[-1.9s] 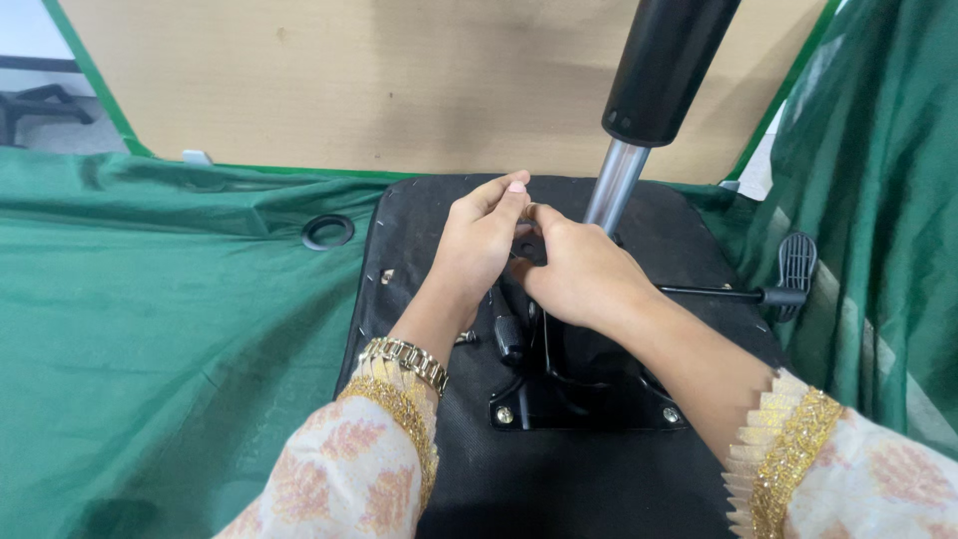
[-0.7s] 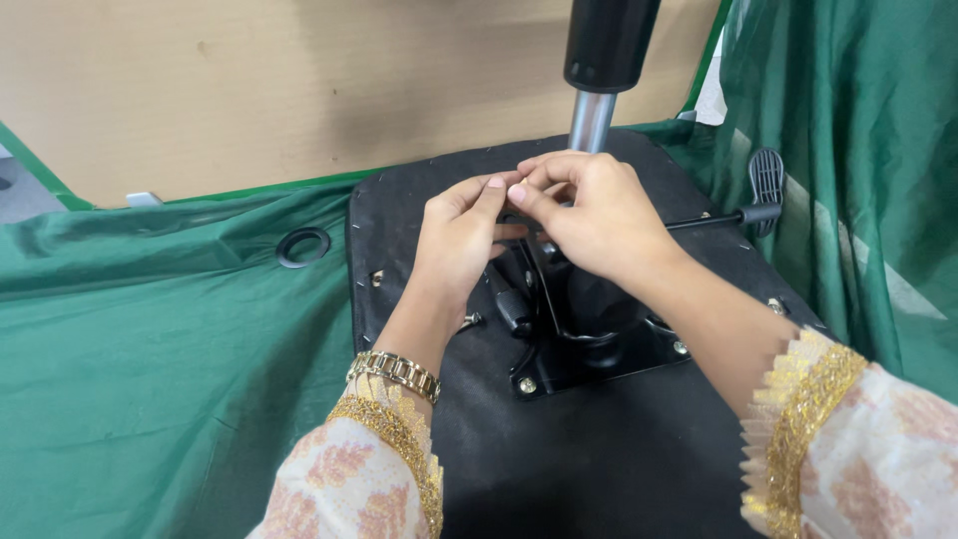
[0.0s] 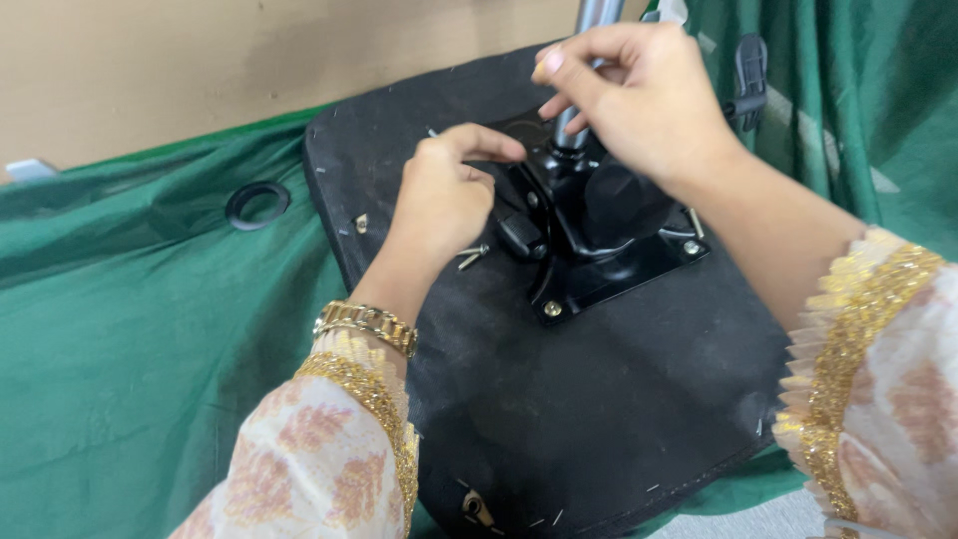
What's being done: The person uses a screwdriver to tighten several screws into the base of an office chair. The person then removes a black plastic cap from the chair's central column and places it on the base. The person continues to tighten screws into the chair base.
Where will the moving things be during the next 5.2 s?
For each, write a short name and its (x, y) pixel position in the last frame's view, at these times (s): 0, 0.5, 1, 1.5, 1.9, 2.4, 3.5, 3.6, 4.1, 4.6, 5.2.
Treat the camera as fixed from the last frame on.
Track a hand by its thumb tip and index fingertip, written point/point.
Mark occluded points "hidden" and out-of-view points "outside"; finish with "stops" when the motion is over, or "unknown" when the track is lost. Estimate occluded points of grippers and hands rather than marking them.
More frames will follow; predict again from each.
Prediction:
black-handled screwdriver: (513, 226) (506, 226) (518, 127) (607, 117) (602, 156) (594, 161) (595, 195) (593, 187) (592, 208) (616, 209) (606, 212)
silver screw: (552, 308) (552, 308) (552, 308) (552, 308) (552, 308) (552, 308) (576, 322) (574, 317) (564, 321) (576, 320) (577, 316)
left hand: (481, 184)/(514, 154) (476, 224)/(523, 219) (523, 141)/(518, 69) (579, 221)/(556, 147) (555, 260)/(564, 244) (557, 270)/(563, 253) (619, 206)/(624, 144) (619, 205)/(622, 155) (609, 185)/(611, 143) (616, 170)/(606, 145) (632, 176)/(605, 143)
right hand: (545, 62)/(537, 71) (576, 90)/(533, 87) (540, 183)/(540, 78) (608, 69)/outside (588, 122)/outside (574, 124)/(609, 0) (586, 124)/(564, 81) (597, 123)/(560, 81) (596, 111)/(572, 78) (599, 135)/(596, 72) (585, 117)/(581, 83)

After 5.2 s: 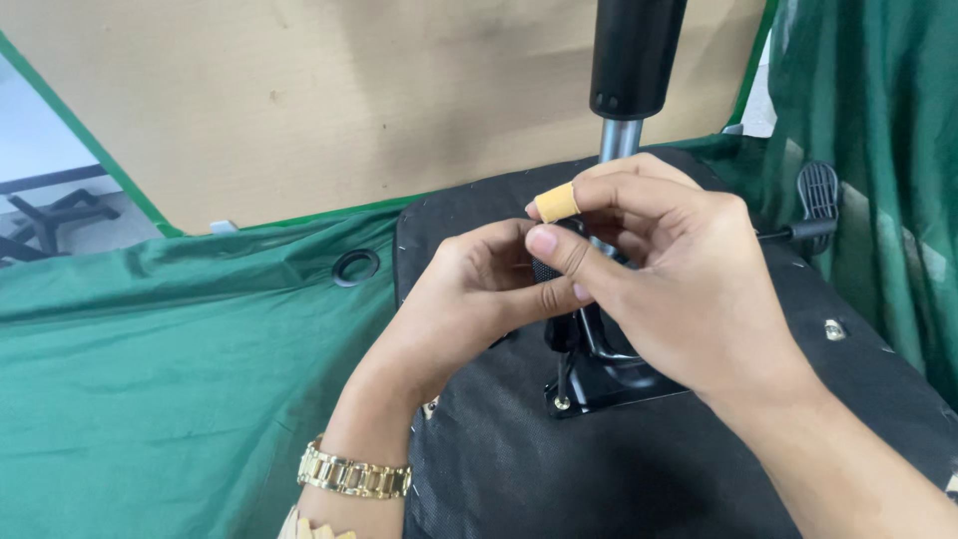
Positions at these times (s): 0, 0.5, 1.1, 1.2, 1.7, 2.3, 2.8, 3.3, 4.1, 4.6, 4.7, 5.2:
black-handled screwdriver: (558, 314) (561, 307) (545, 301) (545, 300) (549, 305) (545, 310) (546, 311) (549, 309) (547, 302) (558, 307) (555, 308) (547, 299)
silver screw: (561, 403) (563, 402) (539, 398) (540, 399) stops
left hand: (584, 287)/(583, 252) (584, 294)/(586, 246) (556, 276)/(585, 237) (559, 281)/(580, 240) (559, 271)/(584, 226) (568, 293)/(585, 261) (565, 284)/(585, 253) (558, 300)/(576, 256) (584, 291)/(585, 254) (573, 291)/(582, 257) (581, 304)/(579, 265) (590, 325)/(584, 303)
right hand: (536, 235)/(544, 206) (547, 229)/(548, 204) (554, 237)/(545, 200) (558, 230)/(545, 196) (568, 229)/(560, 194) (527, 238)/(536, 200) (527, 244)/(536, 203) (525, 242)/(538, 199) (538, 235)/(533, 209) (544, 235)/(548, 201) (532, 229)/(534, 207) (534, 228)/(532, 211)

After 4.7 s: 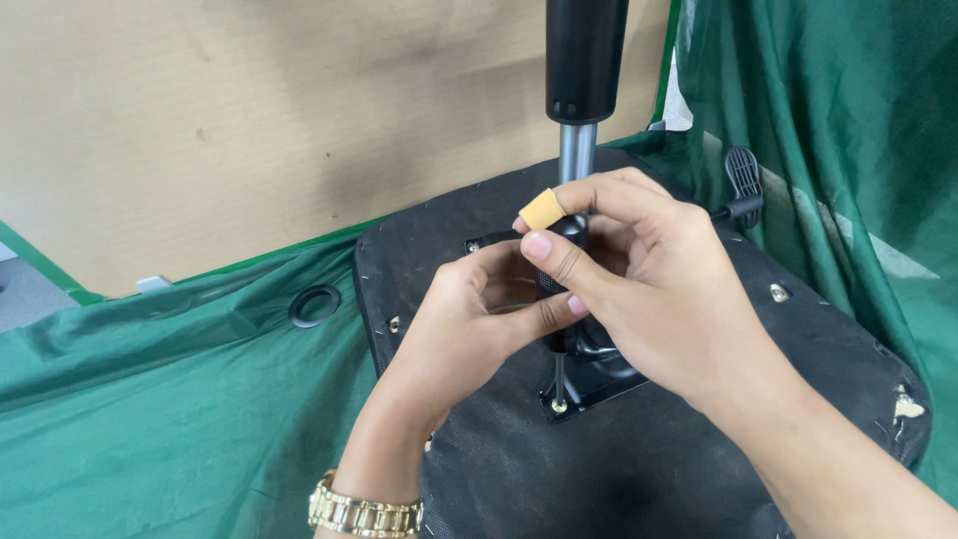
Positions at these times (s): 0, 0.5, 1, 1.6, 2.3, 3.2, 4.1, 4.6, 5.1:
left hand: (583, 302)/(567, 265) (593, 321)/(577, 301) (584, 311)/(568, 281) (576, 289)/(583, 265) (568, 290)/(570, 258) (567, 282)/(573, 257) (570, 284)/(560, 241) (587, 301)/(561, 263) (583, 287)/(579, 262)
right hand: (530, 236)/(524, 214) (532, 234)/(522, 218) (527, 236)/(524, 214) (540, 228)/(514, 211) (520, 254)/(518, 224) (530, 250)/(526, 205) (570, 212)/(548, 199) (530, 257)/(527, 217) (529, 251)/(526, 212)

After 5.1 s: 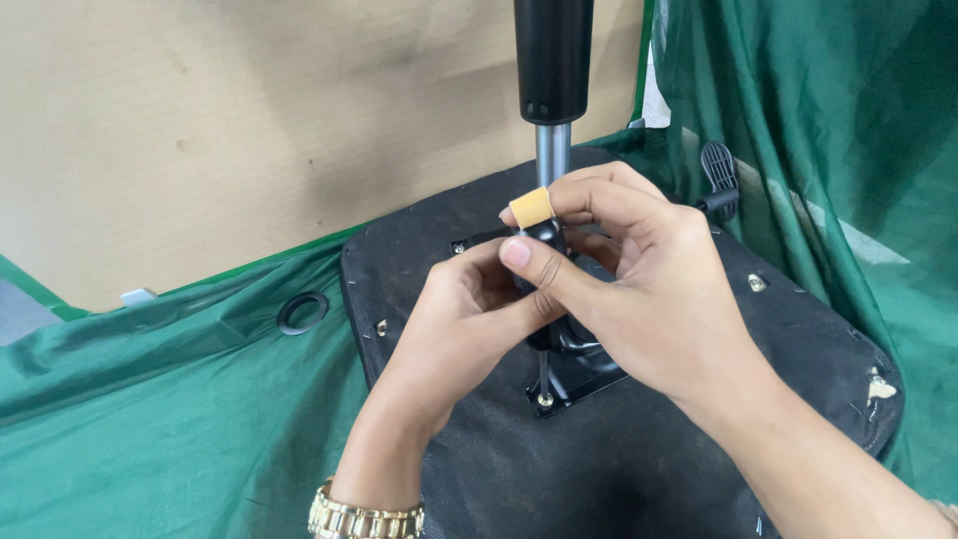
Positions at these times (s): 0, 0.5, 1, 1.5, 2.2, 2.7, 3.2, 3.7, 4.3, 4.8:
left hand: (569, 282)/(566, 258) (571, 286)/(564, 270) (572, 297)/(575, 277) (565, 290)/(562, 256) (565, 282)/(566, 261) (564, 285)/(561, 258) (557, 272)/(557, 244) (559, 279)/(552, 248) (553, 282)/(554, 262) (561, 290)/(561, 276)
right hand: (513, 247)/(509, 210) (522, 248)/(521, 210) (503, 260)/(503, 216) (515, 247)/(514, 210) (531, 229)/(512, 204) (528, 228)/(510, 199) (536, 225)/(517, 196) (528, 226)/(512, 200) (516, 245)/(514, 200) (516, 240)/(518, 202)

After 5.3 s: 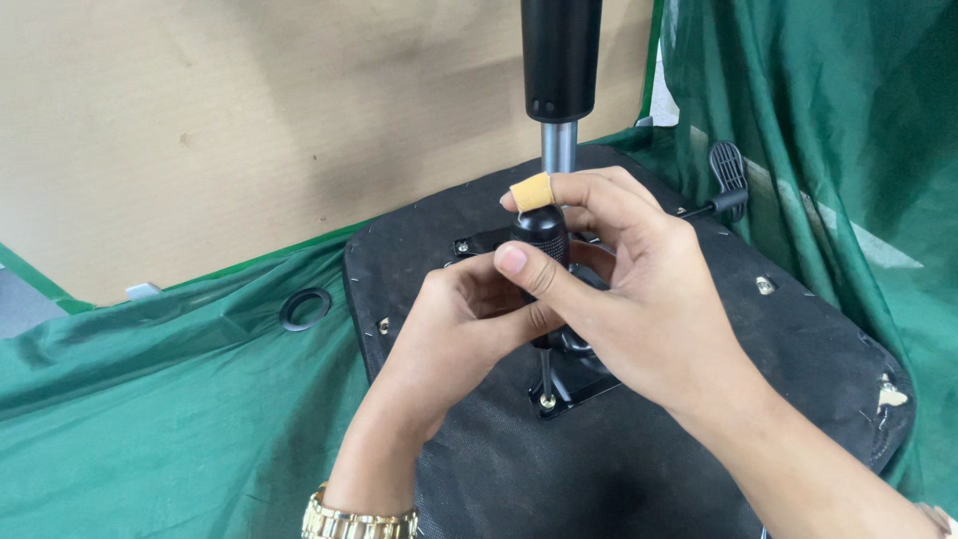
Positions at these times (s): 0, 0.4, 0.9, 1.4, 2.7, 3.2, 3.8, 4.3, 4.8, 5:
black-handled screwdriver: (542, 302) (546, 306) (552, 311) (553, 294) (542, 299) (536, 294) (531, 290) (528, 286) (530, 286) (535, 291)
silver screw: (548, 400) (548, 404) (556, 403) (578, 389) (548, 388) (547, 397) stops
left hand: (562, 302)/(560, 283) (559, 289)/(559, 270) (557, 283)/(560, 267) (581, 290)/(564, 271) (563, 282)/(559, 260) (564, 284)/(555, 266) (560, 277)/(558, 264) (559, 281)/(554, 268) (549, 264)/(545, 240) (558, 271)/(548, 257)
right hand: (511, 253)/(509, 201) (521, 244)/(516, 201) (521, 252)/(517, 212) (523, 250)/(510, 207) (502, 244)/(495, 208) (500, 232)/(494, 201) (516, 218)/(494, 197) (513, 221)/(491, 200) (517, 210)/(497, 187) (501, 221)/(499, 193)

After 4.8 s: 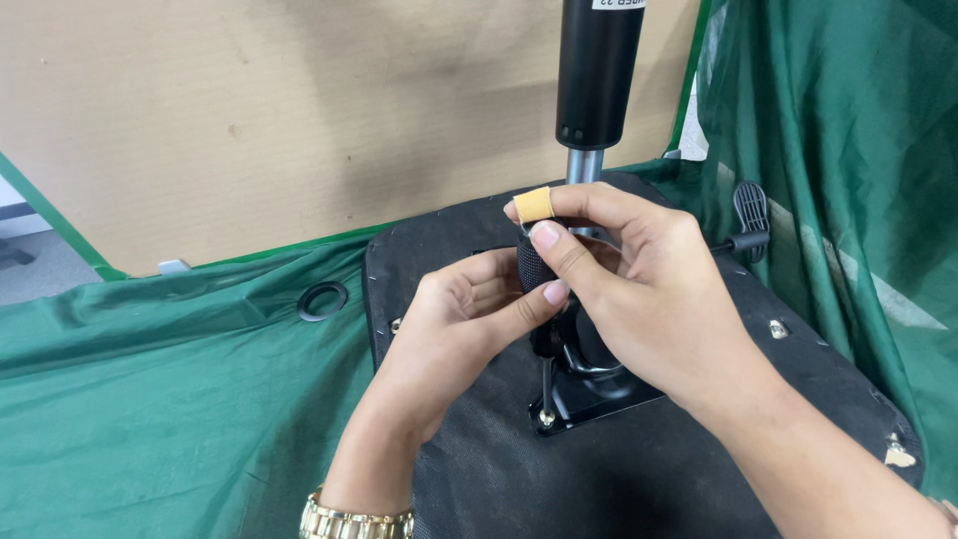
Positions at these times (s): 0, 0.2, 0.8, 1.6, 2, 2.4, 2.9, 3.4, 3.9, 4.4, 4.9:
left hand: (561, 289)/(559, 265) (569, 297)/(560, 281) (573, 287)/(572, 270) (569, 290)/(564, 274) (565, 290)/(566, 281) (567, 290)/(564, 273) (571, 305)/(571, 293) (572, 313)/(565, 304) (564, 310)/(564, 280) (579, 324)/(536, 338) (584, 330)/(570, 314)
right hand: (535, 234)/(519, 210) (519, 244)/(520, 216) (523, 241)/(517, 213) (513, 243)/(520, 215) (518, 245)/(512, 213) (528, 226)/(512, 204) (521, 236)/(511, 208) (518, 225)/(512, 203) (542, 211)/(528, 196) (534, 223)/(521, 201) (535, 225)/(516, 209)

